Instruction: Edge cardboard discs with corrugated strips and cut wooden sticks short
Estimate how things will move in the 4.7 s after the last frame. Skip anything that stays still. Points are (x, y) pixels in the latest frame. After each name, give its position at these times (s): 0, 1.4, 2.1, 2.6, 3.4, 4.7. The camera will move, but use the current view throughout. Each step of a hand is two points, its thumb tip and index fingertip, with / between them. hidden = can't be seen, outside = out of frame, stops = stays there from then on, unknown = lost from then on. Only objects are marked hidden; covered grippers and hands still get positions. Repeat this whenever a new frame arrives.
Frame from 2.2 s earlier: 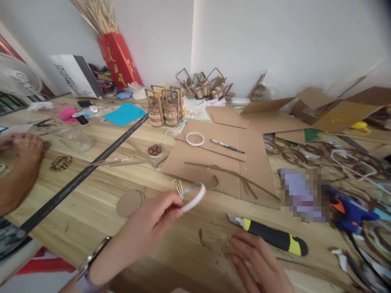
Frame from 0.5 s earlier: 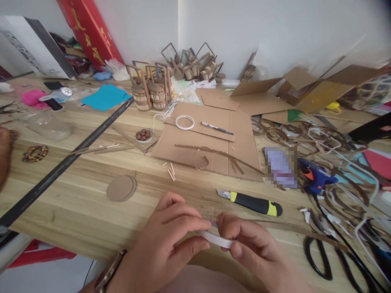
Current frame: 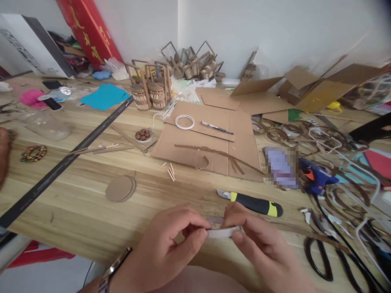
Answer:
roll of white double-sided tape with green core: (220, 228) (204, 199) (207, 198) (210, 201) (212, 207) (216, 210)
long corrugated cardboard strip: (282, 226) (278, 221) (271, 227) (264, 228) (272, 223) (263, 227)
black-handled scissors: (326, 244) (326, 244) (333, 250) (311, 248) (255, 243) (355, 263)
left hand: (203, 229)/(210, 234) (208, 216)/(217, 218) (205, 216)/(215, 206) (209, 218)/(219, 211) (209, 222)/(217, 220) (212, 222)/(221, 222)
right hand: (230, 224)/(224, 227) (227, 222)/(222, 224) (326, 261)/(338, 259) unknown

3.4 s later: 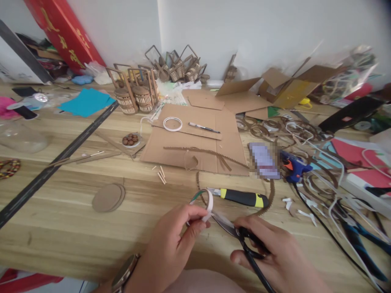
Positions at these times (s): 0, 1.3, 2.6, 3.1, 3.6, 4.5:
roll of white double-sided tape with green core: (201, 206) (205, 208) (257, 210) (242, 249) (230, 256) (206, 245)
long corrugated cardboard strip: (257, 214) (249, 218) (249, 220) (281, 218) (272, 227) (255, 224)
black-handled scissors: (241, 234) (330, 240) (308, 232) stops
left hand: (199, 220)/(207, 218) (202, 220)/(210, 219) (210, 222)/(222, 215) (199, 210)/(196, 214) (188, 246)/(193, 233) (169, 228)/(175, 226)
right hand: (228, 251)/(233, 236) (328, 246)/(333, 239) (272, 225)/(264, 220) (227, 231)/(234, 242) (209, 233)/(217, 240) (188, 225)/(192, 235)

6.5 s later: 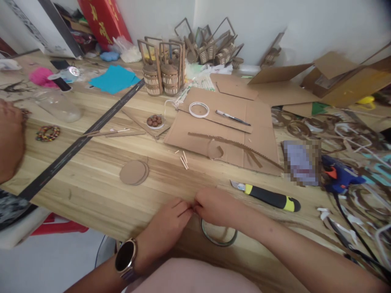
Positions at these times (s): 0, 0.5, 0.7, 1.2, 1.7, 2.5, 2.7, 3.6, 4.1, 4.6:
roll of white double-sided tape with green core: (219, 229) (226, 226) (224, 227) (217, 223) (218, 221) (218, 224) (218, 226) (237, 227) (230, 224) (238, 218)
long corrugated cardboard strip: (287, 223) (238, 215) (193, 208) (191, 208) hidden hidden hidden (291, 211) (302, 209) (299, 210)
left hand: (189, 215)/(196, 216) (188, 214)/(192, 219) (186, 209)/(189, 216) (186, 210)/(193, 212) (188, 208)/(191, 216) (183, 222)/(191, 215) (186, 224)/(189, 218) (191, 213)/(190, 217) (195, 210)/(191, 215) (196, 211)/(194, 213)
right hand: (198, 207)/(199, 214) (206, 204)/(209, 217) (202, 209)/(205, 216) (193, 209)/(197, 212) (192, 212)/(195, 207) (196, 205)/(202, 217) (199, 209)/(205, 224) (214, 210)/(214, 214) (208, 213)/(212, 219) (216, 205)/(221, 215)

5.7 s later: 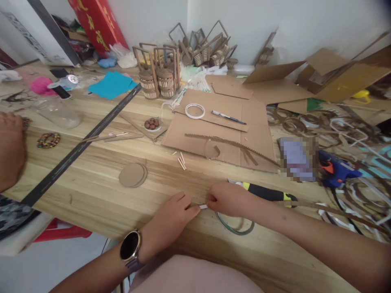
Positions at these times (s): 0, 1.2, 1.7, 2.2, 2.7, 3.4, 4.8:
roll of white double-sided tape with green core: (235, 218) (246, 219) (254, 222) (256, 221) (255, 220) (243, 217) (274, 224)
long corrugated cardboard strip: (286, 203) (282, 194) (276, 202) (298, 205) (296, 203) (283, 201) (242, 206)
left hand: (192, 213)/(197, 212) (199, 216)/(199, 219) (198, 216)/(204, 214) (197, 216)/(204, 213) (197, 218)/(204, 213) (205, 217)/(208, 212) (208, 214)/(211, 213)
right hand: (214, 201)/(215, 207) (223, 208)/(230, 216) (229, 207)/(233, 212) (233, 206)/(236, 213) (234, 204)/(236, 211) (222, 202)/(223, 206) (250, 203)/(250, 207)

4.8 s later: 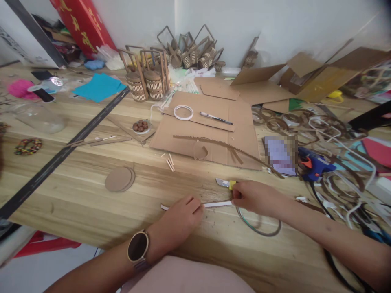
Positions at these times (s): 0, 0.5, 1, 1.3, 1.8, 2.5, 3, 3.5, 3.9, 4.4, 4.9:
roll of white double-sided tape with green core: (258, 219) (255, 222) (252, 224) (251, 224) (260, 225) (262, 226) (263, 220) (264, 223) (263, 222) (266, 225) (269, 224)
long corrugated cardboard strip: (229, 203) (223, 207) (220, 208) (220, 209) (229, 209) (229, 209) (232, 207) (230, 209) (231, 209) (233, 209) (235, 210)
left hand: (196, 214)/(200, 213) (189, 216)/(193, 213) (200, 218)/(204, 213) (210, 220)/(212, 215) (215, 218)/(214, 218) (220, 223)/(226, 213) (221, 221)/(227, 212) (221, 223)/(231, 212) (220, 219)/(227, 208) stops
right hand: (236, 200)/(237, 204) (232, 204)/(234, 210) (228, 206)/(230, 213) (227, 206)/(230, 213) (236, 207)/(239, 216) (236, 210)/(237, 213) (241, 206)/(240, 211) (240, 205)/(239, 212) (240, 205)/(241, 210) (241, 206)/(241, 215) (244, 206)/(247, 212)

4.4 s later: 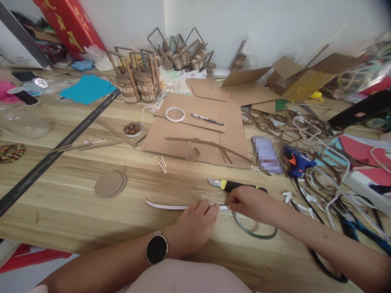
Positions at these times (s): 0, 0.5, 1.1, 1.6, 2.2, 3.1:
roll of white double-sided tape with green core: (255, 221) (257, 220) (256, 221) (252, 219) (253, 217) (251, 213)
round cardboard disc: (108, 184) (108, 184) (108, 184) (110, 179) (107, 178) (98, 163)
round cardboard disc: (113, 185) (113, 185) (113, 185) (113, 185) (119, 186) (198, 213)
left hand: (212, 219)/(218, 207) (211, 219)/(218, 207) (179, 219)/(185, 206) (121, 179)/(113, 171) (114, 178)/(117, 174) (153, 220)/(156, 220)
right hand: (232, 204)/(232, 213) (235, 204)/(238, 210) (235, 202)/(242, 211) (233, 203)/(239, 208) (237, 200)/(241, 201) (202, 215)/(193, 215)

